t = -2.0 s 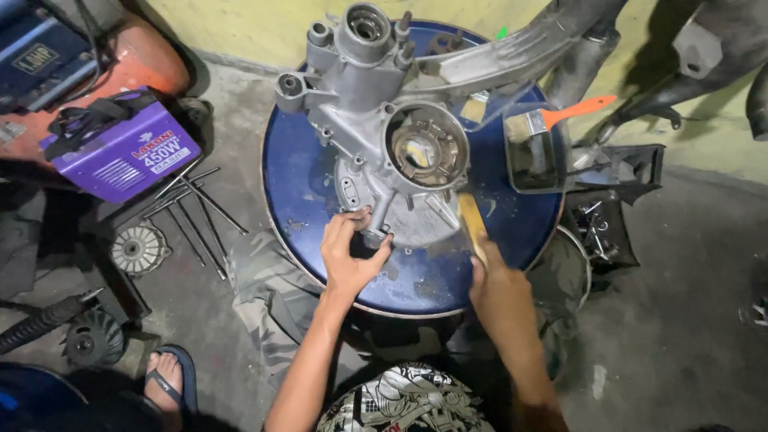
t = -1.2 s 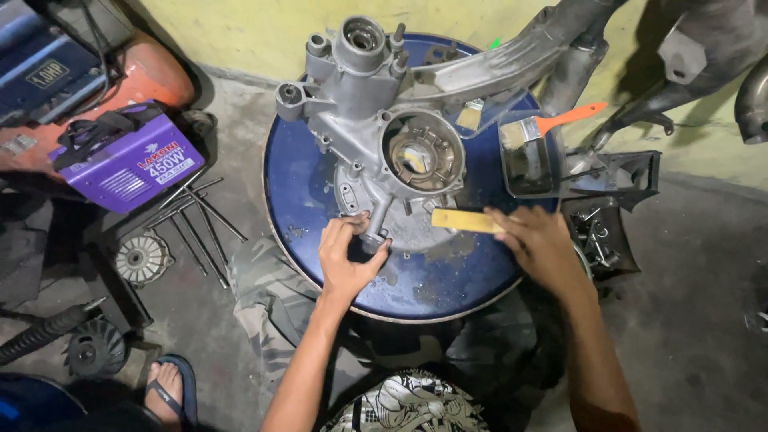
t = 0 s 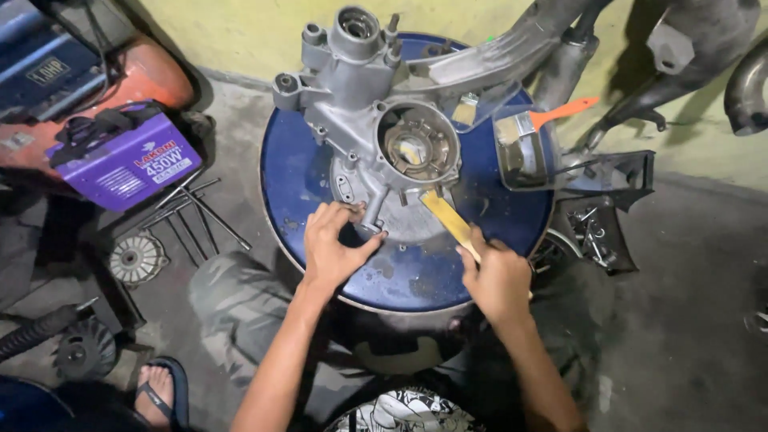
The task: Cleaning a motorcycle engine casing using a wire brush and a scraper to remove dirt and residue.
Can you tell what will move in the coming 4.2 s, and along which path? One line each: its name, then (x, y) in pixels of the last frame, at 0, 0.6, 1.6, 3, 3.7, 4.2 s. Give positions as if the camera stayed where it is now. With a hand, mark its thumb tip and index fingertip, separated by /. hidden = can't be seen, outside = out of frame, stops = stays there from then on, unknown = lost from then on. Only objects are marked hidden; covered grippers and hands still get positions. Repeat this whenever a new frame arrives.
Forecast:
wire brush with yellow wooden handle: (460, 230) (479, 232) (472, 210) (451, 232) (467, 223) (468, 217)
right hand: (462, 251)/(472, 230) (485, 258)/(508, 258) (486, 234)/(471, 215) (469, 243)/(453, 232) (490, 235)/(477, 224) (488, 230)/(475, 213)

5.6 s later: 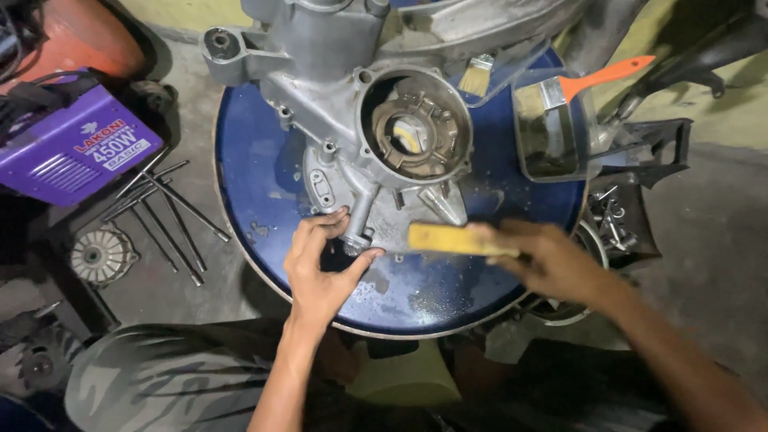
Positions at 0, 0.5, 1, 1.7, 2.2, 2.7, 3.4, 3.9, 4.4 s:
wire brush with yellow wooden handle: (468, 241) (461, 247) (469, 221) (441, 268) (467, 249) (471, 239) (465, 233) (482, 237) (467, 239)
left hand: (383, 250)/(348, 228) (383, 248)/(350, 227) (384, 250)/(349, 228) (381, 250)/(347, 230) (374, 245)/(347, 234) (378, 247)/(346, 234) (373, 244)/(346, 233) (356, 253)/(346, 231) (339, 248)/(328, 225)
right hand: (494, 266)/(478, 251) (490, 276)/(472, 261) (489, 246)/(478, 226) (454, 300)/(462, 258) (474, 292)/(484, 246) (478, 280)/(473, 238) (478, 271)/(468, 230) (497, 275)/(494, 251) (483, 282)/(474, 236)

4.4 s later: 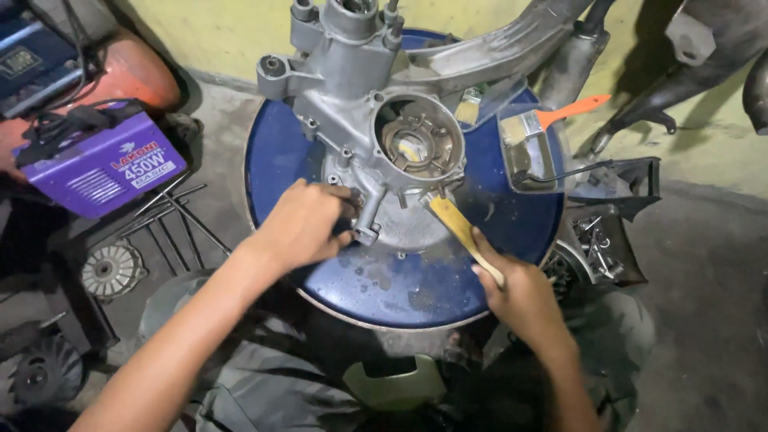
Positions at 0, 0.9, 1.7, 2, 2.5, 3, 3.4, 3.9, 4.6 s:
wire brush with yellow wooden handle: (463, 236) (465, 232) (432, 254) (437, 248) (425, 255) (453, 258) (462, 247) (421, 267) (435, 269)
left hand: (351, 241)/(342, 221) (321, 190)/(331, 180) (318, 210)/(303, 211) (315, 210)/(300, 208) (315, 210)/(299, 212) (316, 208)/(300, 209) (316, 211)/(298, 210) (314, 215)/(296, 215) (321, 206)/(302, 207)
right hand: (478, 275)/(470, 234) (477, 267)/(471, 233) (451, 289)/(444, 246) (446, 285)/(448, 243) (435, 292)/(439, 252) (470, 288)/(464, 256) (474, 281)/(476, 249) (436, 308)/(431, 272) (454, 308)/(443, 308)

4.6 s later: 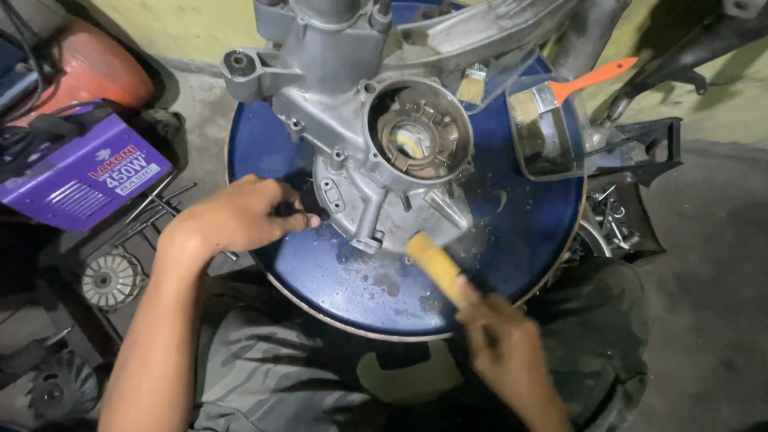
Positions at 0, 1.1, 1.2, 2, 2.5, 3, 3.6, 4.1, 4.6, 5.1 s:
wire brush with yellow wooden handle: (446, 276) (472, 253) (433, 263) (474, 245) (436, 268) (470, 249) (463, 251) (458, 264) (444, 260) (472, 247)
left hand: (316, 223)/(296, 221) (325, 241)/(301, 236) stops
right hand: (470, 319)/(458, 319) (478, 300)/(483, 260) (445, 313)/(437, 304) (481, 289)/(487, 251) (455, 318)/(449, 277) (479, 296)/(480, 255) (472, 300)/(475, 258) (482, 310)/(475, 266) (460, 304)/(457, 264) (486, 286)/(485, 247)

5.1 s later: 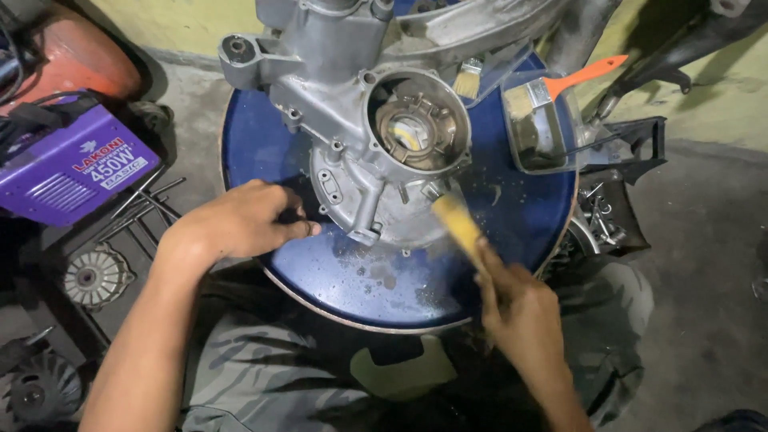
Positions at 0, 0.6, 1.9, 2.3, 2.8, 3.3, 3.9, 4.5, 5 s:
wire brush with yellow wooden handle: (468, 240) (466, 245) (483, 209) (468, 222) (478, 224) (480, 224) (479, 226) (477, 231) (462, 246)
left hand: (319, 230)/(296, 225) (320, 227)/(299, 219) (300, 229)/(294, 223) (305, 231)/(296, 227) (304, 232)/(295, 223) (311, 237)/(301, 228) (310, 238)/(304, 229) (298, 243)/(291, 237) (302, 242)/(289, 237)
right hand: (482, 278)/(481, 240) (491, 281)/(481, 246) (489, 222)/(488, 208) (467, 234)/(468, 226) (483, 233)/(485, 230) (476, 233)/(485, 228) (474, 235)/(482, 229) (478, 239)/(483, 234) (457, 262)/(464, 243)

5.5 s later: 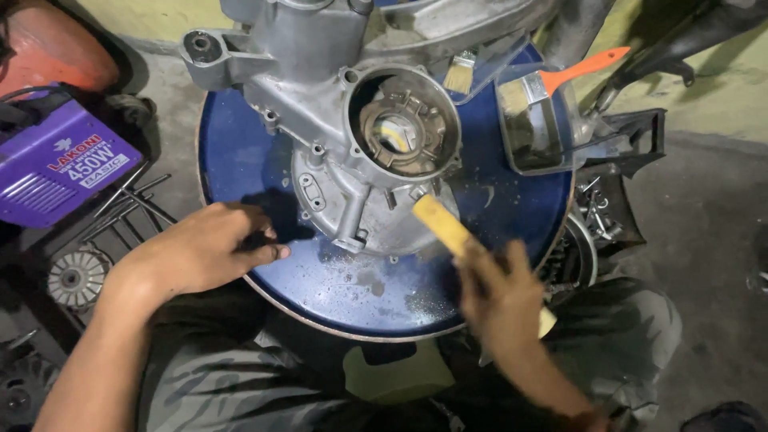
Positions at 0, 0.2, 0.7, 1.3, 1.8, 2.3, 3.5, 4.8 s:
wire brush with yellow wooden handle: (468, 250) (461, 250) (442, 266) (434, 269) (453, 251) (447, 249) (448, 239) (451, 238)
right hand: (464, 267)/(469, 241) (462, 265)/(463, 254) (442, 285)/(449, 269) (431, 289)/(440, 274) (448, 271)/(454, 272) (453, 281)/(451, 259) (465, 283)/(459, 235) (467, 268)/(461, 231)

